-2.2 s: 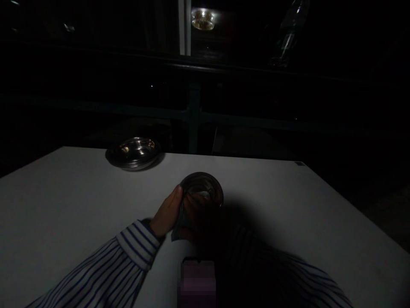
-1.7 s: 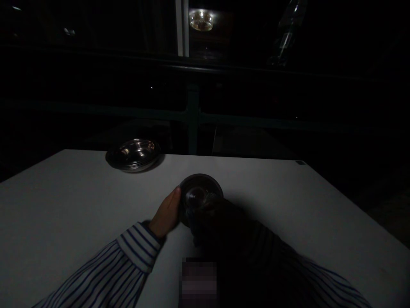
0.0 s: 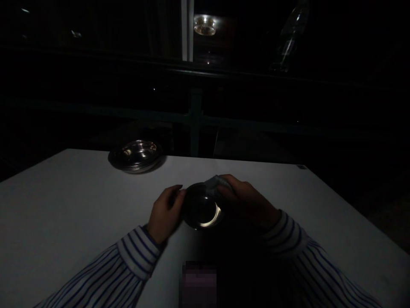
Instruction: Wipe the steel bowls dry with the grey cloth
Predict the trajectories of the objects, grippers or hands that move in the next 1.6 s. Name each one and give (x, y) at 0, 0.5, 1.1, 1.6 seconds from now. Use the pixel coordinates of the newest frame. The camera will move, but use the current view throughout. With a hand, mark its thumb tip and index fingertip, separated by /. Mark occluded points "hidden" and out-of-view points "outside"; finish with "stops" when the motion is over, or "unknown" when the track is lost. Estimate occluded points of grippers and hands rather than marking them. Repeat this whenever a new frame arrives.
grey cloth: (217, 183) (207, 191) (215, 182) (206, 199)
left hand: (185, 192)/(183, 187) (203, 201)/(194, 178) (187, 184)/(185, 185) unknown
right hand: (219, 188)/(214, 184) (213, 190)/(207, 185) (220, 187)/(214, 183) (216, 204)/(212, 201)

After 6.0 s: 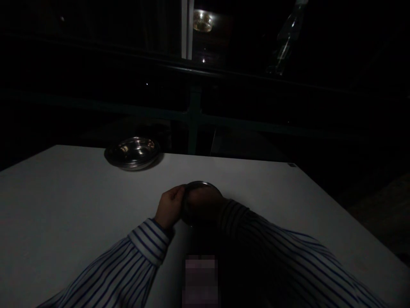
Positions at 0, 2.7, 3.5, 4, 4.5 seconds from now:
grey cloth: (191, 210) (190, 201) (188, 200) (187, 200) (186, 212)
left hand: (188, 188)/(191, 187) (180, 189)/(183, 190) (182, 186)/(187, 190) (177, 188)/(181, 193) (183, 188)/(187, 191)
right hand: (188, 206)/(187, 204) (197, 211)/(192, 209) unknown

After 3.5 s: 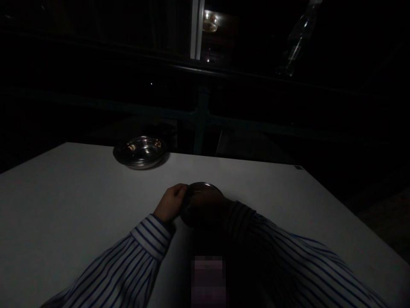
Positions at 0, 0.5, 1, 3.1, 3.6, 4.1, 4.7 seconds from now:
grey cloth: (194, 201) (192, 200) (192, 212) (193, 204) (194, 203) (191, 209) (191, 207)

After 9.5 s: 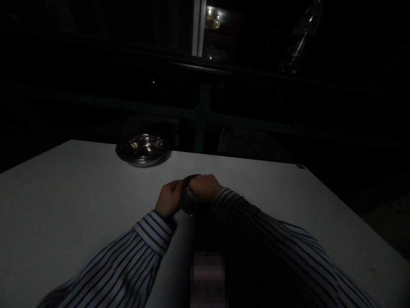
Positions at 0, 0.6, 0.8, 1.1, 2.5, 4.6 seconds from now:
right hand: (191, 190)/(191, 190) (198, 199)/(198, 195) unknown

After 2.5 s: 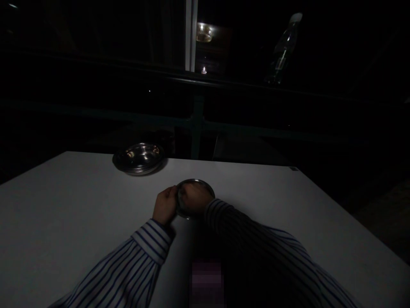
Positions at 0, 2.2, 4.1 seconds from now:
right hand: (184, 195)/(182, 196) (186, 208)/(186, 210) (182, 208)/(180, 207)

